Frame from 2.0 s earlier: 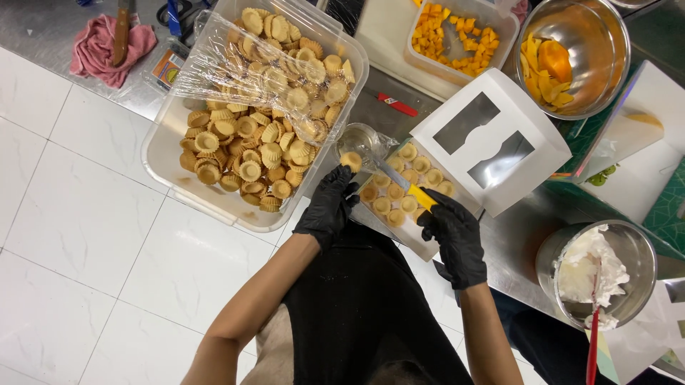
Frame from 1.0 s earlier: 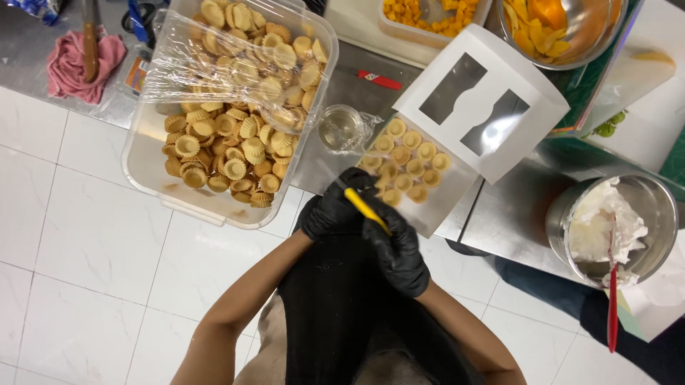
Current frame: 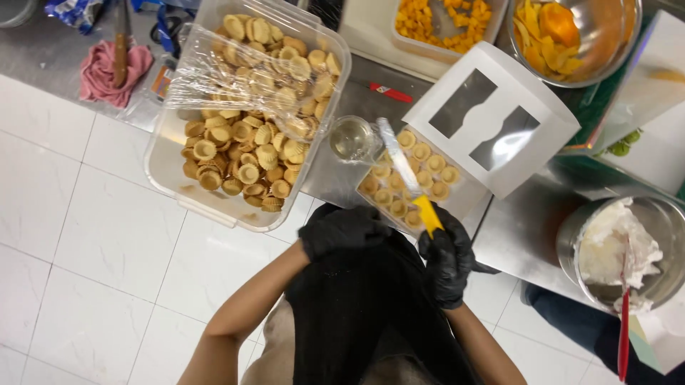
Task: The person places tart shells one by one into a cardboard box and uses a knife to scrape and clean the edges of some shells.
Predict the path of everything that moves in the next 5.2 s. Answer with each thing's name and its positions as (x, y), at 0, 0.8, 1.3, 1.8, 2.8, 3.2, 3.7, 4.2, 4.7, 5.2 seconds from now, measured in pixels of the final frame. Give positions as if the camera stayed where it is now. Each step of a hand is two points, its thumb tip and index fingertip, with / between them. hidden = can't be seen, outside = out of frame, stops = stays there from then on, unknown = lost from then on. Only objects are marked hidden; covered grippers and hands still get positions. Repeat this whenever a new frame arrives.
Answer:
yellow-handled knife: (415, 192) (355, 147) (372, 164) (359, 188) (373, 159) (369, 165) (374, 171) (383, 168) (342, 148) (358, 142)
small fluted tart shell: hidden hidden (296, 163) (317, 140) (359, 191) hidden hidden hidden hidden hidden
small fluted tart shell: hidden hidden hidden hidden hidden hidden hidden hidden (199, 133) (275, 159)
left hand: (381, 240)/(385, 234) (217, 150)/(216, 147) (284, 172)/(292, 166) (308, 150)/(309, 149) (354, 202)/(353, 194) (451, 196)/(453, 195) (449, 206)/(459, 189) (234, 147)/(218, 137) (196, 132)/(185, 123) (256, 166)/(273, 162)
right hand: (432, 234)/(434, 211) (369, 151)/(364, 146) (401, 178)/(391, 171) (383, 227)/(381, 213) (399, 184)/(391, 169) (386, 203)/(384, 177) (396, 209)/(392, 186) (425, 189)/(411, 178) (352, 167)/(358, 145) (383, 148)/(373, 159)

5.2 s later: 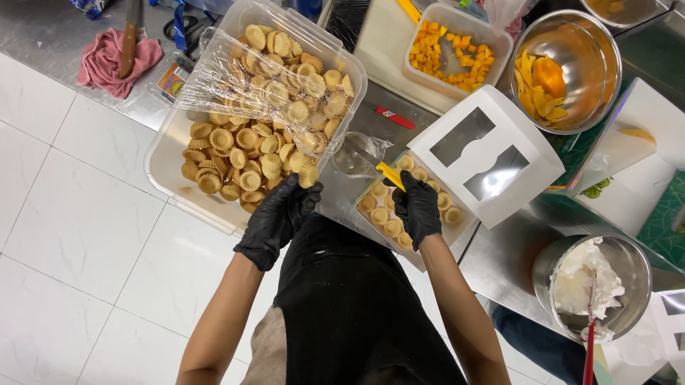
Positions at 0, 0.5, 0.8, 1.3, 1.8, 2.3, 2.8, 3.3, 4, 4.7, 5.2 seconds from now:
yellow-handled knife: (380, 166) (411, 196) (397, 202) (399, 192) (384, 179) (390, 196) (390, 195) (429, 201) (400, 204) (392, 223) (411, 240)
small fluted tart shell: (307, 175) (351, 165) (353, 154) (350, 156) hidden hidden hidden hidden hidden hidden hidden
small fluted tart shell: hidden hidden hidden hidden hidden hidden hidden hidden (252, 145) (345, 166) (358, 169)
left hand: (289, 181)/(304, 177) (344, 171)/(347, 169) (348, 163)/(347, 159) (342, 166)/(343, 163) (394, 221)/(397, 212) (431, 236)/(436, 231) (423, 242)/(437, 231) (261, 147)/(252, 134) (245, 148)/(256, 147) (325, 173)/(330, 171) (337, 171)/(347, 171)
right hand: (404, 174)/(393, 183) (443, 224)/(436, 216) (416, 237)/(422, 217) (414, 223)/(421, 203) (408, 212)/(401, 206) (404, 226)/(386, 221) (405, 229)/(392, 230) (446, 230)/(433, 224) (419, 239)/(410, 224) (407, 264)/(413, 225) (435, 270)/(427, 250)

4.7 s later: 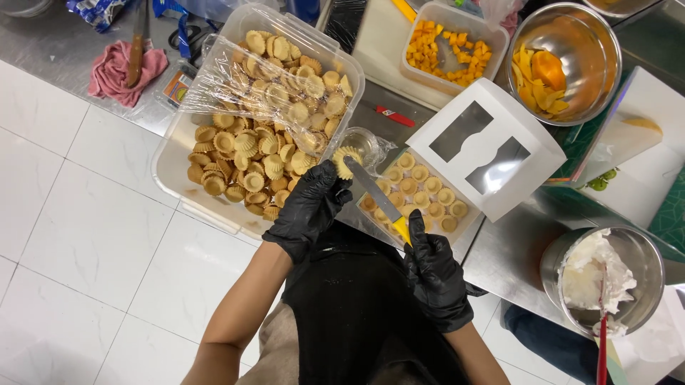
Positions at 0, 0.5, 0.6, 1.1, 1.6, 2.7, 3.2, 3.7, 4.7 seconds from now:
yellow-handled knife: (394, 216) (415, 234) (412, 228) (407, 265) (380, 270) (373, 164) (387, 171) (398, 196) (401, 180)
small fluted tart shell: (347, 161) (359, 163) (367, 169) hidden hidden hidden hidden hidden hidden
small fluted tart shell: hidden hidden hidden hidden hidden hidden (291, 160) (346, 151) (382, 183)
left hand: (327, 169)/(332, 166) (338, 166)/(349, 167) (344, 171)/(355, 173) (413, 221)/(419, 217) (429, 243)/(435, 240) (232, 122)/(219, 114) (274, 166)/(279, 160) (338, 156)/(338, 156) (363, 192)/(368, 180)
right hand: (409, 257)/(414, 217) (438, 264)/(430, 244) (437, 256)/(427, 243) (434, 290)/(422, 271) (406, 295)/(395, 279) (379, 174)/(378, 166) (407, 183)/(401, 178) (420, 228)/(418, 202) (410, 203)/(408, 184)

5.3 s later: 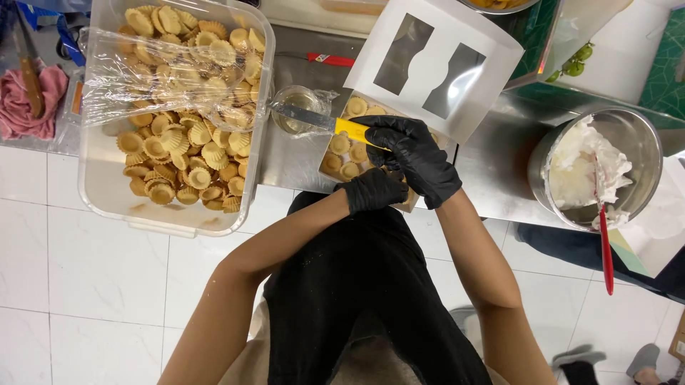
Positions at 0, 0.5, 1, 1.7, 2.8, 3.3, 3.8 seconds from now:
yellow-handled knife: (334, 125) (339, 128) (306, 132) (294, 95) stops
white cardboard box with windowed lid: (405, 109) (405, 109) (405, 109) (398, 104) (392, 100) stops
left hand: (400, 194)/(405, 190) (401, 192)/(406, 187) (336, 199)/(330, 189) (345, 193)/(353, 181) (369, 175)/(373, 129) (375, 178)/(376, 128) (375, 174)/(380, 127)
right hand: (372, 136)/(360, 125) (370, 137)/(359, 128) (309, 156)/(309, 129) (407, 166)/(411, 153) (370, 167)/(398, 127) (367, 155)/(385, 120) (376, 156)/(388, 119)

